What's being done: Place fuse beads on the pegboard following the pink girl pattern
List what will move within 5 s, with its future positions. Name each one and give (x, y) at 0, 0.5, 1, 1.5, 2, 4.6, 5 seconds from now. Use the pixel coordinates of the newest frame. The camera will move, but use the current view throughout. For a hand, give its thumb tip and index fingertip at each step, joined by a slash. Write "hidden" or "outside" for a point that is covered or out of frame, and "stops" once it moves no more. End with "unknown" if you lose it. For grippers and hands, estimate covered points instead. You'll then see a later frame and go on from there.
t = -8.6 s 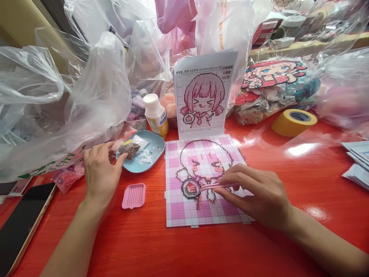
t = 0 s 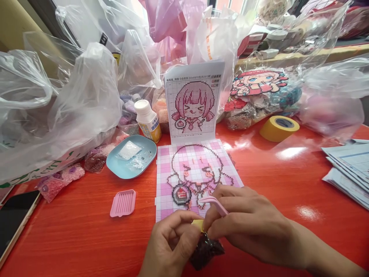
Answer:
small bag of dark brown beads: (204, 246) (133, 169) (120, 167) stops
pink tweezers: (218, 205) (235, 189) (228, 202) (218, 208) (215, 193) (203, 205) (200, 206)
left hand: (198, 225)/(206, 224) (132, 163)/(131, 162) (174, 203)/(176, 201) (194, 232)/(211, 229) (185, 199)/(184, 204) unknown
right hand: (219, 222)/(213, 241) (217, 203)/(217, 205) (209, 207)/(206, 202) (204, 217)/(191, 194) (218, 205)/(219, 213) (207, 205)/(204, 209) (208, 205)/(198, 206)

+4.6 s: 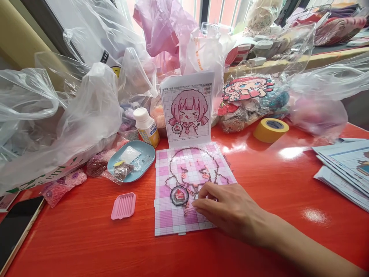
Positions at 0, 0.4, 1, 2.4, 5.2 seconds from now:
pink tweezers: (199, 205) (197, 206) (197, 205) (199, 200) (233, 173)
right hand: (203, 204)/(200, 209) (203, 205)/(195, 206) (203, 205)/(193, 205) (202, 204)/(195, 201) (231, 179)/(223, 171)

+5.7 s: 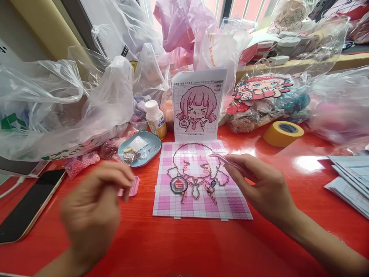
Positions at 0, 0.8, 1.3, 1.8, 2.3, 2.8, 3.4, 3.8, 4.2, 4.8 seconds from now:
pink tweezers: (229, 162) (232, 163) (231, 163) (233, 160) (236, 153) (246, 143) stops
pink ridged bead tray: (130, 186) (130, 186) (130, 186) (130, 186) (130, 186) (130, 186) (135, 187) (136, 184) (141, 182) (152, 178)
left hand: (130, 185)/(139, 198) (152, 189)/(163, 196) (156, 195)/(163, 207) (143, 165)/(150, 165) (147, 177)/(132, 173) (147, 188)/(135, 181) (145, 192)/(136, 182) (143, 187)/(138, 181) (143, 182)/(145, 170) (159, 179)/(158, 166)
right hand: (227, 169)/(223, 162) (231, 166)/(229, 167) (230, 165)/(228, 167) (232, 164)/(231, 166) (235, 158)/(232, 160) (246, 146)/(240, 153) (245, 146)/(239, 152) (244, 146)/(239, 152) (244, 145)/(238, 152) (242, 148)/(241, 156)

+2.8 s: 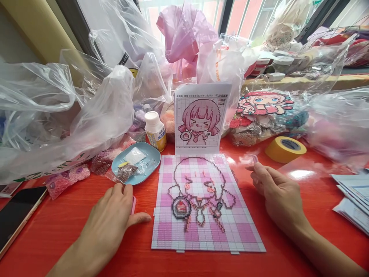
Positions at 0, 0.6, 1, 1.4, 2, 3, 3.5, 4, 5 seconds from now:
pink tweezers: (254, 161) (253, 160) (252, 160) (252, 159) (252, 160) (237, 115) (310, 83) hidden (336, 91)
pink ridged bead tray: (130, 206) (131, 211) (132, 207) (138, 205) (152, 203) (142, 211) (132, 207) stops
printed pink girl pattern sheet: (201, 119) (201, 119) (201, 119) (201, 119) (201, 119) (198, 120) (228, 77) (222, 139) (200, 146)
left hand: (144, 210)/(131, 201) (143, 215)/(132, 203) (140, 209)/(134, 201) (140, 203)/(143, 188) (160, 202)/(160, 186) (132, 222)/(148, 191) (187, 134)/(125, 51) unknown
right hand: (255, 165)/(246, 170) (254, 165)/(246, 169) (253, 165)/(245, 169) (253, 164)/(245, 169) (251, 166)/(248, 174) (223, 111)/(223, 106) (276, 66)/(256, 83) (308, 47)/(269, 102) (276, 68)/(246, 118)

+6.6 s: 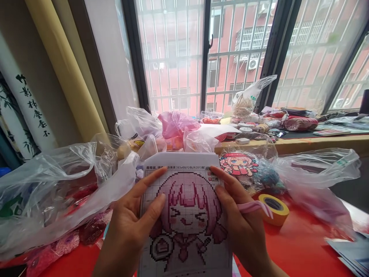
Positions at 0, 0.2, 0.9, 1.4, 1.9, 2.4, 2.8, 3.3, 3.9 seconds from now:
pink tweezers: (253, 206) (252, 207) (247, 204) (247, 205) (249, 207) (250, 207) (252, 205) (255, 195) (254, 192)
right hand: (218, 185)/(211, 169) (218, 185)/(212, 170) (215, 184)/(209, 170) (216, 185)/(208, 171) (215, 186)/(204, 180) (216, 186)/(205, 178) stops

